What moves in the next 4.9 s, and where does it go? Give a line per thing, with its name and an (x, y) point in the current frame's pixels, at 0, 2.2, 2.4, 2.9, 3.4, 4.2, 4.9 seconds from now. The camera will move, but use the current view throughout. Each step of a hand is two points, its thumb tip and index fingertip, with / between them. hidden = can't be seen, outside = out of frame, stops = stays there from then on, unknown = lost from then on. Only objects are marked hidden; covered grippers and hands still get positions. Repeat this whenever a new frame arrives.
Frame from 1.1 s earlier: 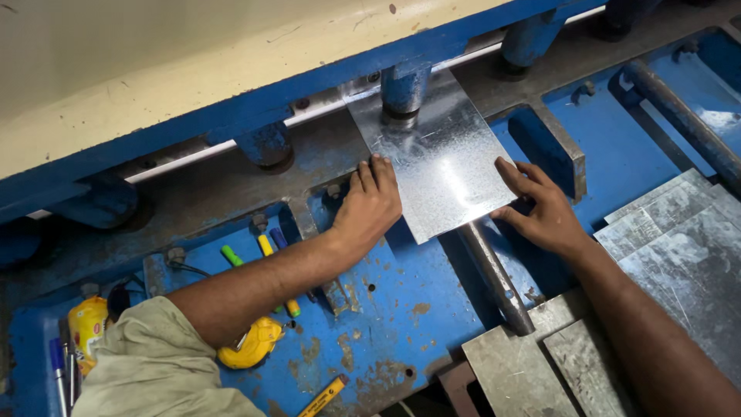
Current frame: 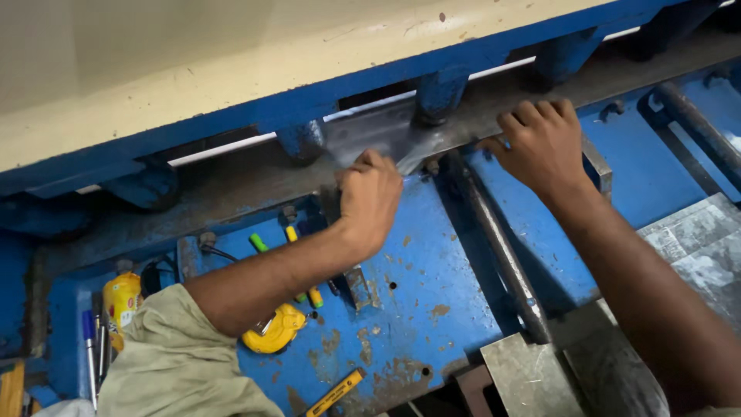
left hand: (377, 176)/(368, 165) (390, 186)/(379, 171) (532, 385)/(528, 368) outside unknown
right hand: (484, 142)/(502, 121) outside outside outside outside outside (738, 214)/outside

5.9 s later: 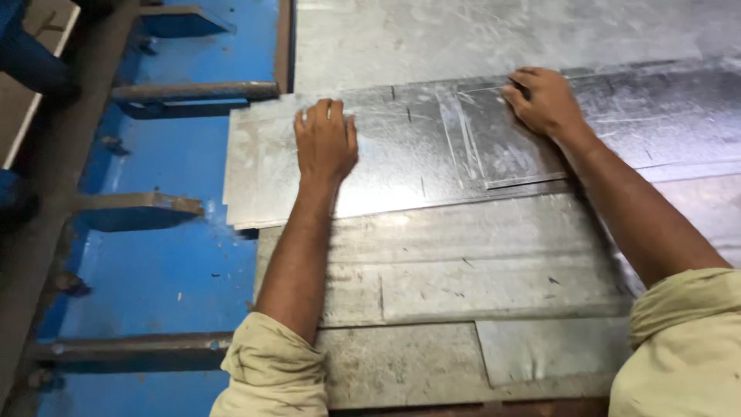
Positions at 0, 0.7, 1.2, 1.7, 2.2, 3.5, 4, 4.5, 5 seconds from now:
galvanized metal sheet: (463, 145) (483, 223) (308, 287) (241, 374) (129, 401) (15, 363) (15, 361) (18, 357) (9, 361)
left hand: (351, 118)/(339, 100) (414, 285)/(397, 254) (196, 308)/(182, 324) outside outside outside outside outside outside
right hand: (503, 87)/(508, 73) (354, 160)/(360, 128) (379, 184)/(366, 154) (456, 364)/(376, 311) (346, 379)/(292, 347) (138, 322)/(97, 284) (135, 323)/(90, 283) (134, 323)/(91, 281) (122, 326)/(82, 279)

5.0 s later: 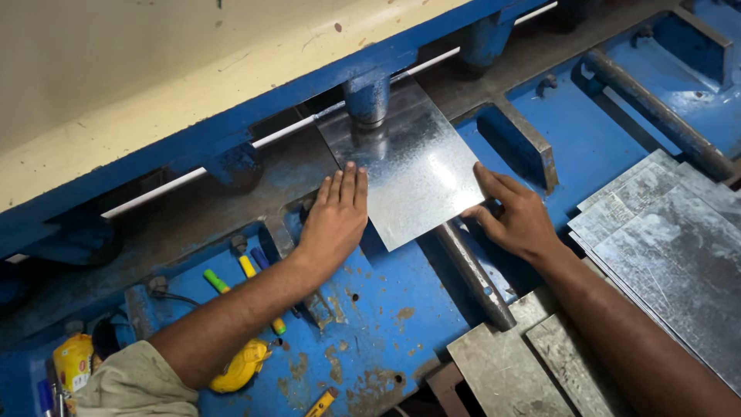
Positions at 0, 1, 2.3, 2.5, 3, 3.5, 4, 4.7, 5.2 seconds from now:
left hand: (354, 204)/(359, 169) (354, 203)/(355, 168) (354, 204)/(357, 169) (355, 205)/(357, 170) (357, 208)/(358, 173) (354, 208)/(356, 174) (353, 209)/(356, 176) (346, 165)/(339, 143) (569, 282)/(574, 252)
right hand: (461, 213)/(477, 163) (464, 209)/(472, 161) (463, 211)/(474, 163) (464, 210)/(475, 162) (460, 211)/(473, 162) (460, 210)/(470, 161) (462, 209)/(471, 160) (458, 171)/(473, 146) outside

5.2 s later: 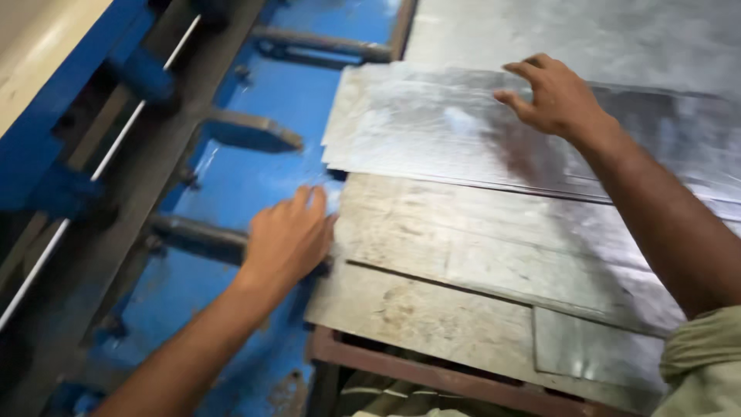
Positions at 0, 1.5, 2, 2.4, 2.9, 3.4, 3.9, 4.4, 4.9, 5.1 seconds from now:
galvanized metal sheet with speckled end: (567, 139) (598, 203) (544, 187) (364, 205) (301, 234) (276, 235) (246, 236) (169, 225) (153, 222) (153, 220)
left hand: (333, 219)/(316, 197) (511, 153)/(501, 117) (462, 119)/(442, 107) unknown

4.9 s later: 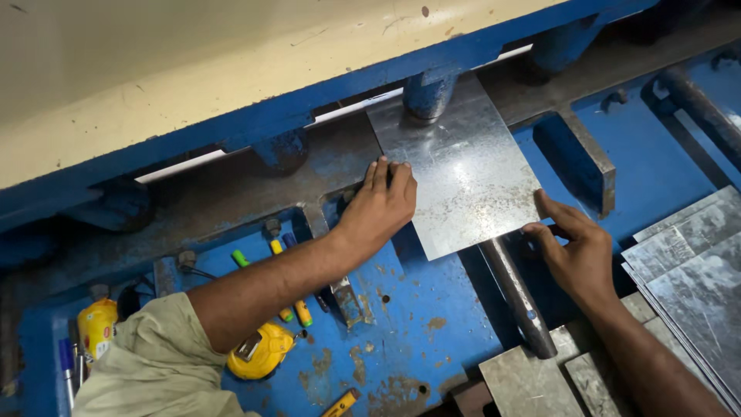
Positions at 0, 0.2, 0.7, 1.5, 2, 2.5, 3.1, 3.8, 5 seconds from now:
left hand: (398, 190)/(398, 168) (397, 188)/(399, 167) (398, 185)/(399, 166) (400, 184)/(405, 164) (401, 184)/(398, 169) (401, 186)/(403, 166) (402, 188)/(406, 164) (402, 191)/(406, 165) (547, 221)/(562, 208)
right hand: (527, 224)/(539, 192) (529, 224)/(540, 191) (529, 223)/(540, 187) (530, 218)/(551, 181) (533, 219)/(552, 184) (532, 218)/(551, 183) (529, 219)/(548, 182) (528, 219)/(545, 182) (595, 250)/(619, 244)

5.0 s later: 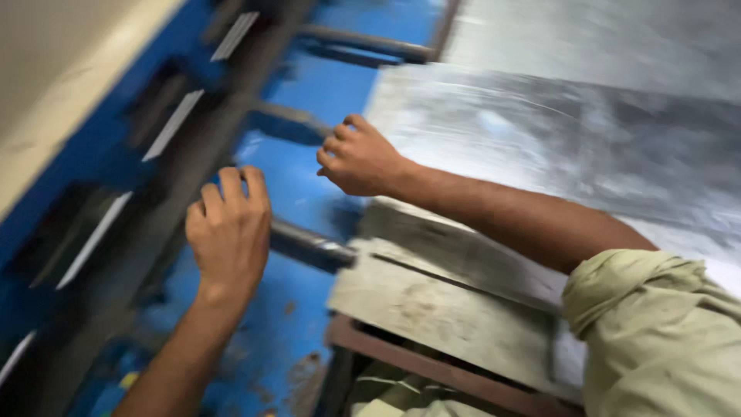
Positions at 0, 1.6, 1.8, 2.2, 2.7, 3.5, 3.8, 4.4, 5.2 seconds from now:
galvanized metal sheet: (591, 151) (563, 207) (411, 228) (288, 258) (242, 254) (223, 236) (193, 228) (188, 219) (182, 214)
left hand: (243, 194)/(241, 178) (559, 257)/(537, 248) (357, 231)/(346, 232) (189, 269)/(193, 261) (196, 285)/(194, 274) (150, 270)/(136, 248) (174, 274)/(154, 247) (162, 268)/(147, 241) (160, 265)/(130, 244)

